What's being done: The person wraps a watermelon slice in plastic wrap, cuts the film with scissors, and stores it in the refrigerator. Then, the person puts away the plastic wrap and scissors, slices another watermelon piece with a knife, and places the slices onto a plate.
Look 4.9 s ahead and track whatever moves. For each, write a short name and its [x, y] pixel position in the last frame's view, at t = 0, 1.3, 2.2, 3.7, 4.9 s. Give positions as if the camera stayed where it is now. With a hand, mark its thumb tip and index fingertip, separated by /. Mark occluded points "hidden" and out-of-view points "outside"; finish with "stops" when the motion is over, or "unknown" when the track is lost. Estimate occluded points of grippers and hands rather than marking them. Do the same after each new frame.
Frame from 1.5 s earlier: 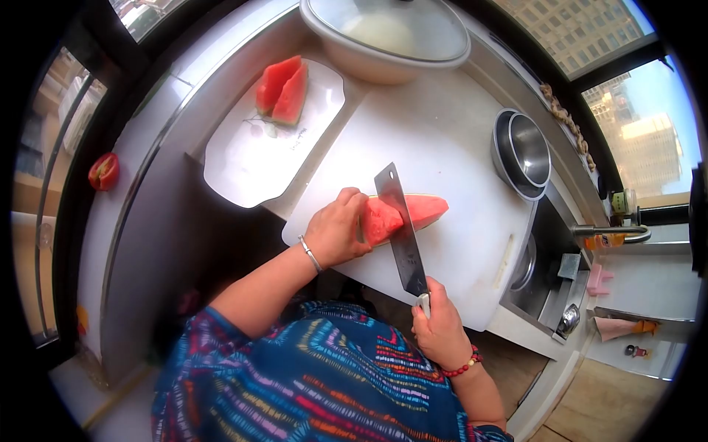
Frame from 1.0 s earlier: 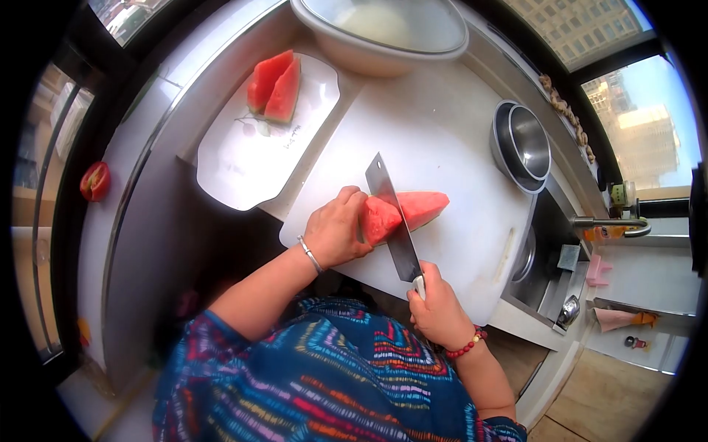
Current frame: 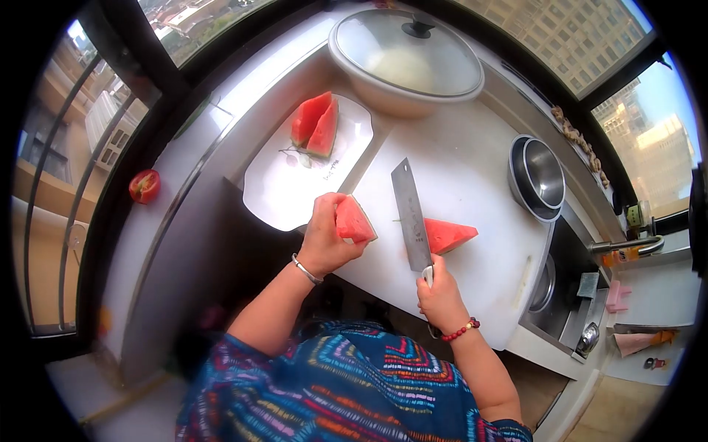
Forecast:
steel cleaver: [412, 219] [412, 219] [493, 244] [496, 243] [476, 263]
watermelon wedge: [447, 235] [447, 235] [439, 237] [438, 242] [435, 249]
watermelon slice: [354, 220] [292, 150] stops
left hand: [360, 237]/[345, 198] [306, 161]/[280, 148] [418, 257]/[423, 210] [409, 242]/[427, 215] [413, 229]/[422, 224]
right hand: [421, 278]/[426, 256] [421, 281]/[427, 259] [482, 319]/[488, 298] [488, 316]/[494, 297] [469, 343]/[477, 322]

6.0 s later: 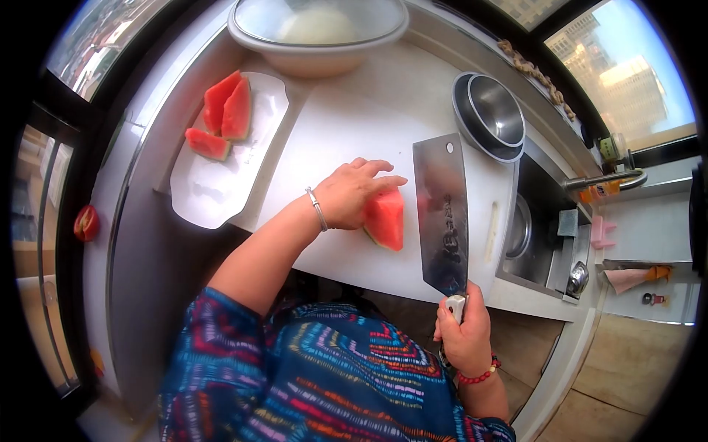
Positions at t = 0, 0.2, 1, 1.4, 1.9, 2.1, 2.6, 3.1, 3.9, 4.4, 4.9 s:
steel cleaver: [442, 218] [443, 218] [421, 214] [408, 214] [386, 214] [381, 211] [372, 196] [366, 172] [368, 177] [368, 179] [388, 192]
watermelon wedge: [385, 218] [385, 217] [376, 209] [374, 210] [379, 208] [380, 208] [407, 194] stops
watermelon slice: hidden hidden hidden hidden hidden hidden [360, 203] [361, 213] [208, 168] [199, 162] [200, 161]
left hand: [363, 207]/[395, 183] [360, 214]/[386, 184] [356, 232]/[361, 189] [356, 233]/[360, 191] [355, 233]/[358, 192] [357, 233]/[360, 192] [357, 225]/[354, 185] [359, 226]/[354, 194] [224, 183]/[197, 164] [215, 173]/[189, 159] [282, 204]/[266, 178]
right hand: [441, 308]/[448, 282] [442, 308]/[448, 283] [426, 303]/[430, 279] [416, 302]/[422, 277] [398, 291]/[403, 266] [395, 283]/[400, 259] [391, 260]/[396, 235] [377, 241]/[382, 219] [380, 242]/[386, 219] [382, 242]/[388, 217] [400, 274]/[406, 250]

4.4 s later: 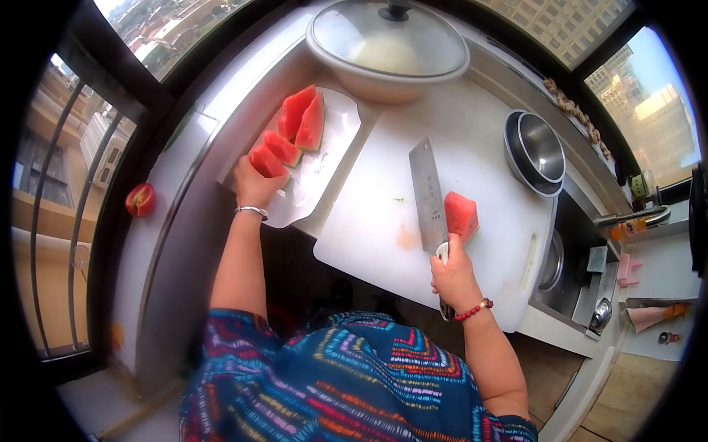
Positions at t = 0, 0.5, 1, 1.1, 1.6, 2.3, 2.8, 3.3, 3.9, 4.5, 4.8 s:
steel cleaver: [428, 200] [446, 214] [523, 253] [516, 251] [484, 254] [502, 250] [496, 234] [491, 234] [475, 234] [458, 206] [459, 203]
watermelon wedge: [461, 215] [461, 215] [461, 215] [459, 222] [455, 217] [450, 218] [452, 219] [450, 219] [451, 219] [484, 210] [484, 210]
left hand: [284, 176]/[258, 159] [352, 213]/[343, 187] [445, 220]/[431, 202] [451, 237]/[431, 220] [436, 223]/[431, 203] [437, 236]/[431, 204] [435, 235]/[432, 204] [436, 236]/[433, 203] [438, 236]/[434, 204] [438, 235]/[434, 207] [436, 237]/[437, 209]
right hand: [435, 258]/[441, 236] [449, 287]/[456, 267] [501, 312]/[506, 302] [499, 307]/[504, 295] [480, 311]/[482, 297] [491, 314]/[496, 303] [491, 306]/[495, 287] [491, 304]/[493, 287] [482, 296]/[484, 282] [463, 265]/[467, 250] [464, 263]/[467, 250]

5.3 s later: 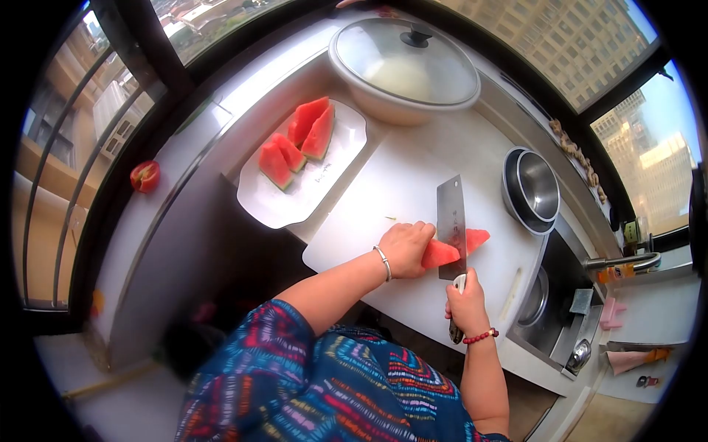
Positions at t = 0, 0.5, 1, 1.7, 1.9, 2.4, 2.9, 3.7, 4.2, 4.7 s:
steel cleaver: [452, 229] [452, 228] [451, 229] [446, 230] [449, 230] [505, 277] stops
watermelon wedge: [476, 239] [476, 239] [476, 239] [476, 239] [476, 239] [476, 239] [462, 241] [453, 244] [445, 245] [400, 186]
watermelon slice: [439, 254] [426, 264] [305, 183] stops
left hand: [420, 261]/[431, 235] [403, 271]/[411, 253] [314, 196]/[297, 185] [313, 199]/[291, 192] [311, 199]/[290, 189] [433, 245]/[433, 229] [456, 247]/[455, 231] [442, 248]/[451, 231] [429, 249]/[437, 230] [383, 197]/[393, 182]
right hand: [450, 287]/[456, 274] [450, 286]/[455, 272] [449, 286]/[453, 275] [445, 287]/[452, 273] [448, 293]/[455, 278] [480, 318]/[483, 313] [482, 315]/[485, 311] stops

